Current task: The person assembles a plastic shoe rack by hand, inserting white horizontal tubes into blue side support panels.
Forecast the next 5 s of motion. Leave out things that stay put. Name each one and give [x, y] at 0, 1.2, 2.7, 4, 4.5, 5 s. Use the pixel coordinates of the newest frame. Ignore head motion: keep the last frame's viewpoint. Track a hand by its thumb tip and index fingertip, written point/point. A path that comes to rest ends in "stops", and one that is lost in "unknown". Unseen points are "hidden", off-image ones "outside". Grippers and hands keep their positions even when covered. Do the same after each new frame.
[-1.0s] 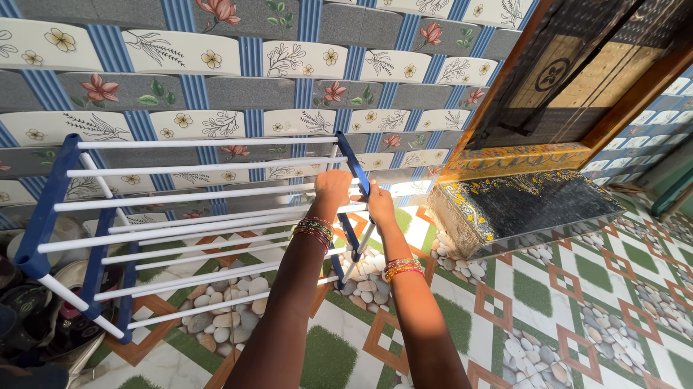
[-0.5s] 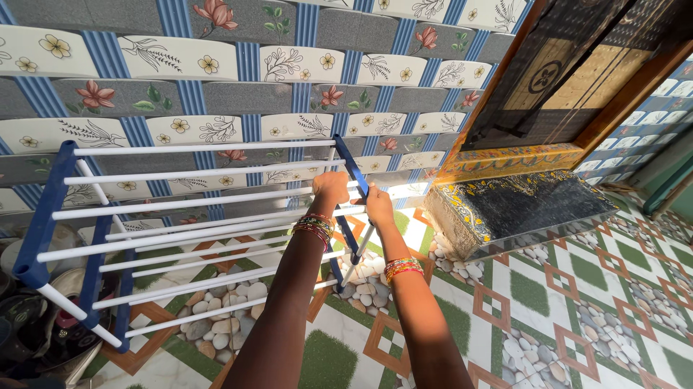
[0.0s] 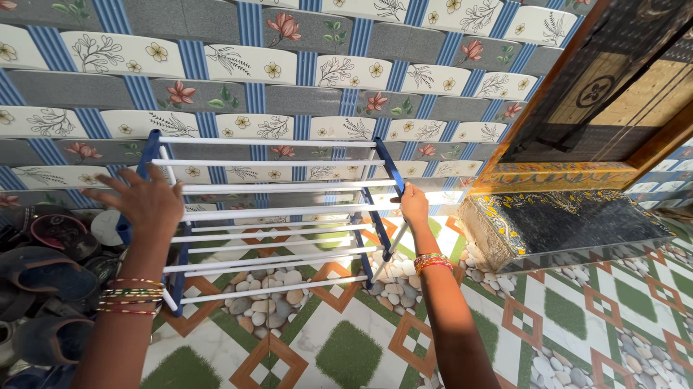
left hand: [181, 183]/[149, 165] [135, 194]/[127, 182] [142, 188]/[112, 184] [144, 191]/[125, 192] [144, 193]/[104, 165] [146, 193]/[101, 158]
right hand: [408, 184]/[399, 192] [405, 187]/[398, 199] [246, 179]/[268, 173] [197, 185]/[213, 182] [202, 188]/[213, 184] [204, 192]/[218, 159]

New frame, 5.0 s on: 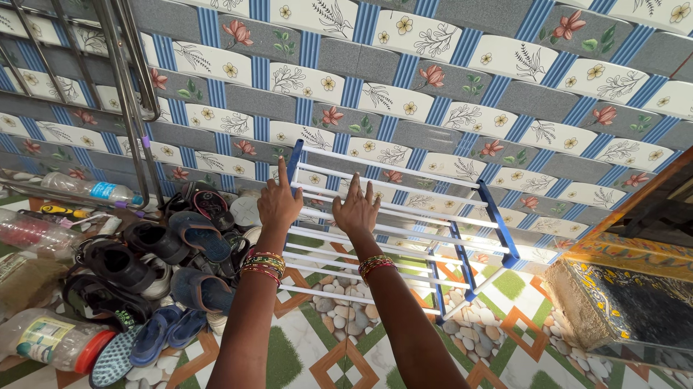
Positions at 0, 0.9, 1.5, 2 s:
left hand: [300, 189]/[279, 158] [298, 194]/[282, 179] [298, 193]/[280, 168] [297, 182]/[273, 167]
right hand: [338, 198]/[354, 174] [341, 197]/[345, 193] stops

